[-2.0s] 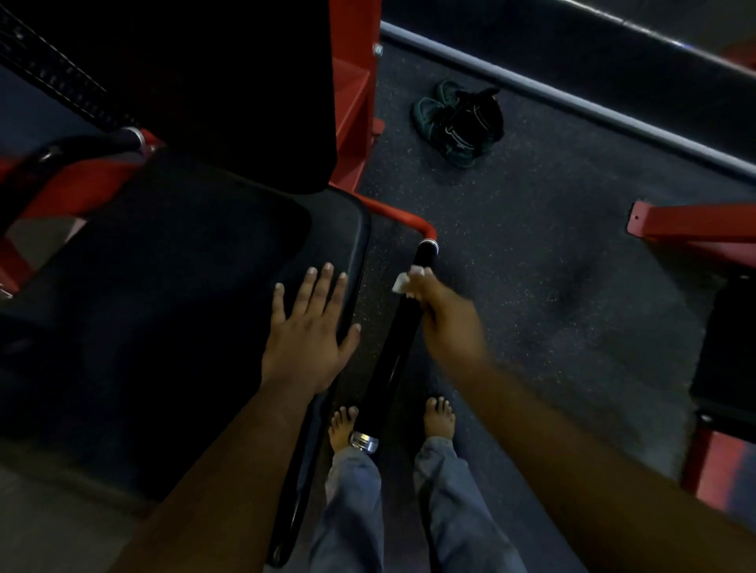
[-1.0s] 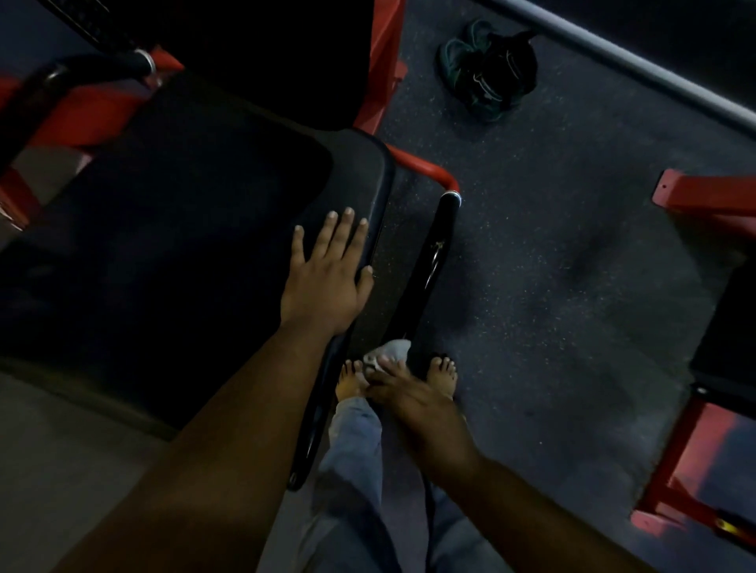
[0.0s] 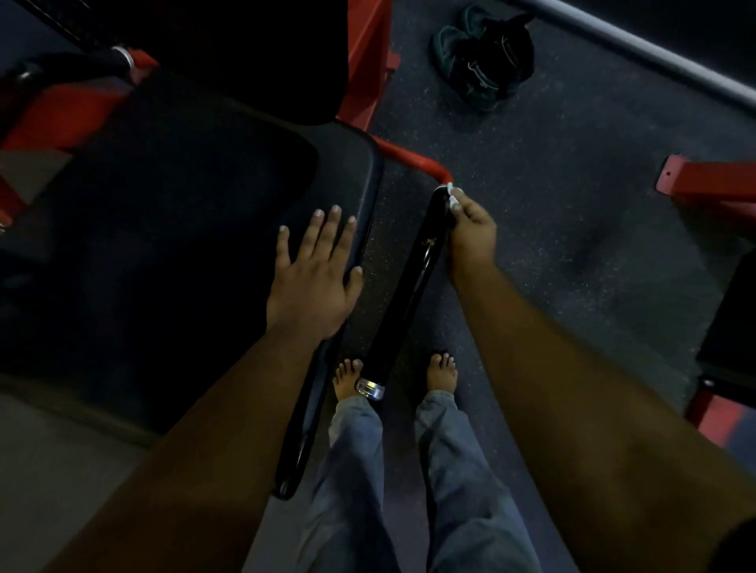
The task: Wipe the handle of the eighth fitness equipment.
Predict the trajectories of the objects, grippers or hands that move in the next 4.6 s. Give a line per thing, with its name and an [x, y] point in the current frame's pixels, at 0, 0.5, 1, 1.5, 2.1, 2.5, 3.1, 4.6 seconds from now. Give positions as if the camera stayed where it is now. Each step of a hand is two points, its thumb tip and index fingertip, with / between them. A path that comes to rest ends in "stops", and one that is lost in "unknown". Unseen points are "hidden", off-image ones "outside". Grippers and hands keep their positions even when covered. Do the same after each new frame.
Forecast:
white wet wipe: [451, 196] [400, 360] [417, 252] [417, 189] [385, 316] [420, 235] [423, 229] [412, 338]
right hand: [447, 210]/[443, 198] [405, 380]/[402, 348] [437, 296]/[407, 262] [441, 197]/[417, 199] [391, 371]/[368, 356] [449, 266]/[414, 236] [444, 262]/[421, 231] [419, 312]/[401, 303]

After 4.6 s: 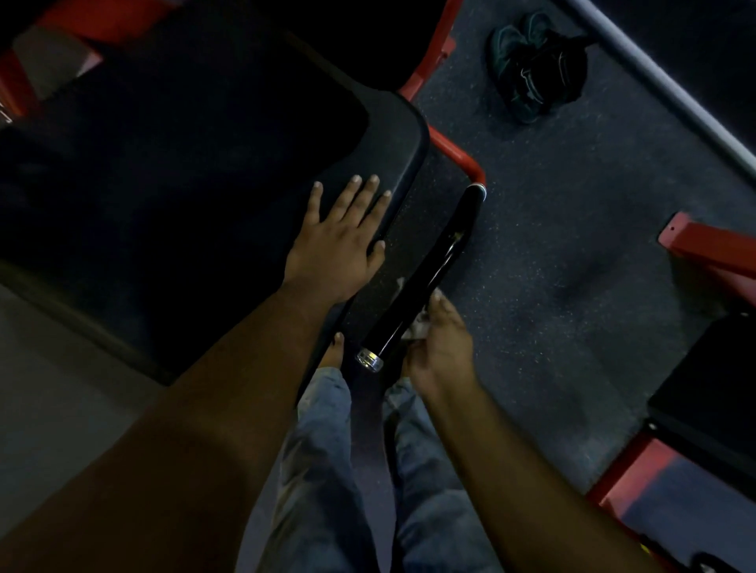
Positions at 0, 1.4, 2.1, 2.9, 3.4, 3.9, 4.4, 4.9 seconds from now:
white wet wipe: [417, 323] [450, 277] [463, 246] [441, 258] [364, 343] [398, 276] [207, 110] outside
left hand: [381, 238]/[380, 186] [382, 238]/[381, 186] [380, 239]/[380, 186] [381, 240]/[381, 187] [380, 239]/[380, 186] [345, 226]/[340, 172] [127, 198]/[88, 150] [116, 132]/[78, 83]
right hand: [430, 299]/[414, 287] [450, 269]/[443, 258] [465, 242]/[464, 223] [418, 302]/[397, 292] [394, 351]/[369, 326] [409, 278]/[393, 261] [208, 92]/[204, 94] outside

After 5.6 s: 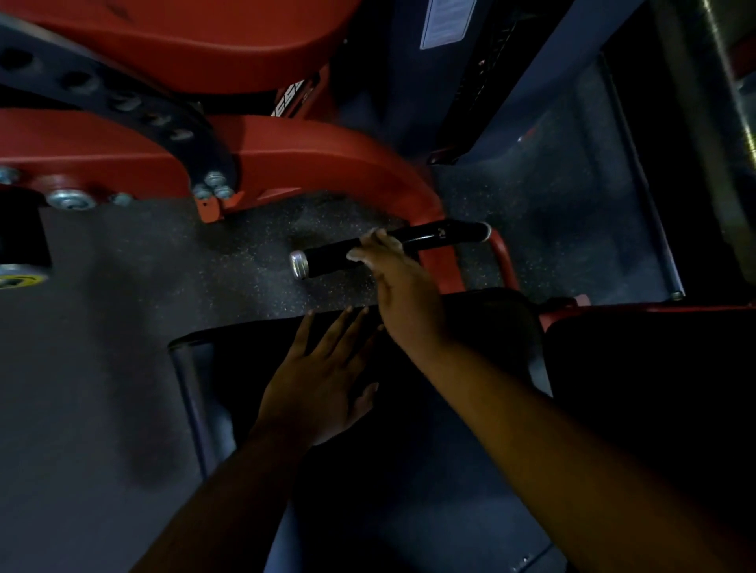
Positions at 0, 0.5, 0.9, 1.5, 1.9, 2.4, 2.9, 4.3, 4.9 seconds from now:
white wet wipe: [387, 241] [447, 220] [452, 214] [409, 227] [343, 240] hidden hidden [447, 251] [427, 222]
right hand: [380, 268]/[355, 252] [454, 233]/[446, 220] [468, 216]/[456, 195] [415, 245]/[403, 226] [363, 271]/[331, 255] [341, 240]/[320, 239] [457, 221]/[437, 216] [448, 236]/[444, 219] [434, 245]/[418, 224]

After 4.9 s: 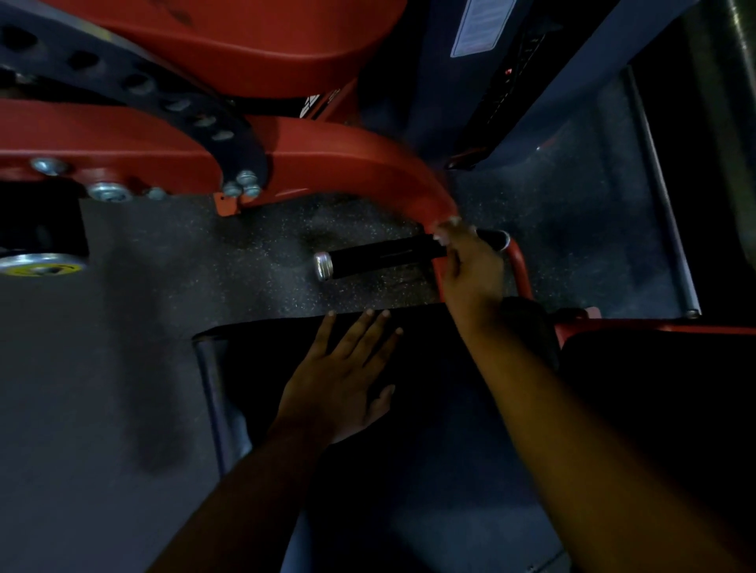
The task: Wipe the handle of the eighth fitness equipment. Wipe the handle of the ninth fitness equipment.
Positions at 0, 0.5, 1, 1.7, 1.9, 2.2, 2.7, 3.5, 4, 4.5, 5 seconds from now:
white wet wipe: [451, 229] hidden hidden [473, 236] [490, 267] [435, 267] [404, 348] outside hidden hidden hidden
left hand: [388, 384]/[389, 328] [388, 383]/[389, 327] [388, 384]/[389, 328] [386, 383]/[389, 326] [387, 382]/[388, 327] [390, 382]/[390, 327] [379, 406]/[379, 345] outside unknown
right hand: [456, 253]/[442, 231] [432, 255]/[405, 235] [396, 222]/[408, 244] [482, 228]/[467, 236] [501, 246]/[491, 246] [443, 253]/[442, 253] [395, 331]/[396, 321] outside unknown

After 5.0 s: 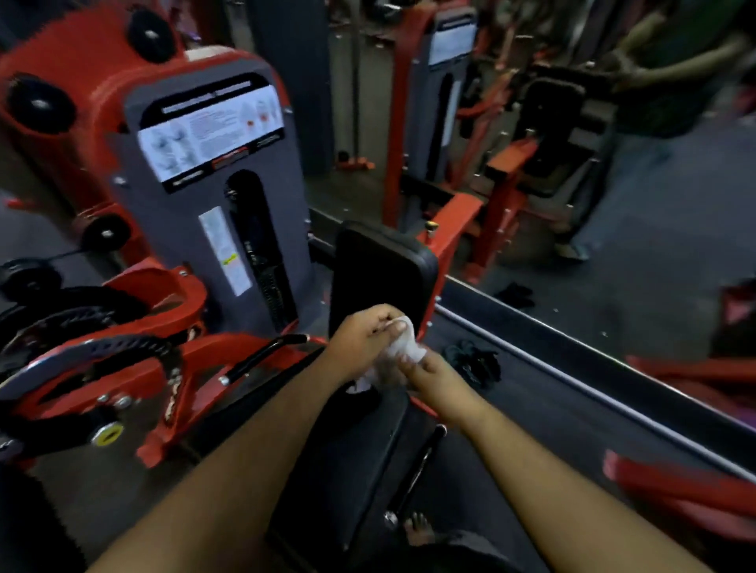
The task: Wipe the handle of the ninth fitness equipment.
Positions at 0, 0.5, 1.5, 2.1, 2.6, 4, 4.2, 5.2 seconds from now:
white wet wipe: [396, 352] [510, 425] [669, 511] [656, 504] [669, 510] [703, 509] [713, 525] outside
left hand: [401, 322]/[405, 328] [469, 372]/[503, 418] [635, 463]/[645, 473] [635, 463]/[629, 477] [612, 447]/[616, 427] outside outside/[732, 418] outside
right hand: [391, 355]/[383, 358] [528, 407]/[515, 401] [720, 540]/outside [742, 522]/[751, 503] outside [700, 513]/[713, 479] [737, 515]/[727, 508] outside

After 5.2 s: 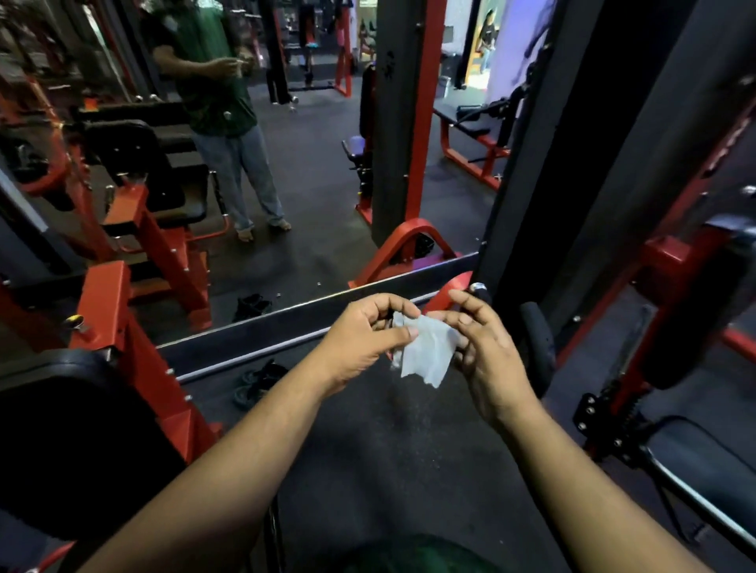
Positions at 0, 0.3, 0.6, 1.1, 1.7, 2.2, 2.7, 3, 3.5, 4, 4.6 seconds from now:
white wet wipe: [425, 348] [463, 358] [501, 362] [559, 323] [518, 312] [530, 307] [515, 318] [526, 321] [509, 309] [546, 343] [548, 336]
left hand: [414, 332]/[417, 316] [444, 341]/[454, 318] [481, 336]/[487, 322] [492, 293]/[487, 295] [490, 339]/[505, 327] [482, 341]/[490, 335] [468, 336]/[489, 338] [467, 336]/[487, 338] [470, 332]/[487, 335] [476, 335]/[494, 336] [477, 334]/[496, 335]
right hand: [456, 319]/[447, 299] [474, 352]/[472, 359] [509, 347]/[508, 348] [573, 315]/[571, 309] [499, 303]/[537, 306] [511, 317]/[536, 312] [505, 320]/[527, 311] [497, 332]/[515, 310] [509, 305]/[530, 301] [557, 349]/[536, 342] [555, 347]/[544, 329]

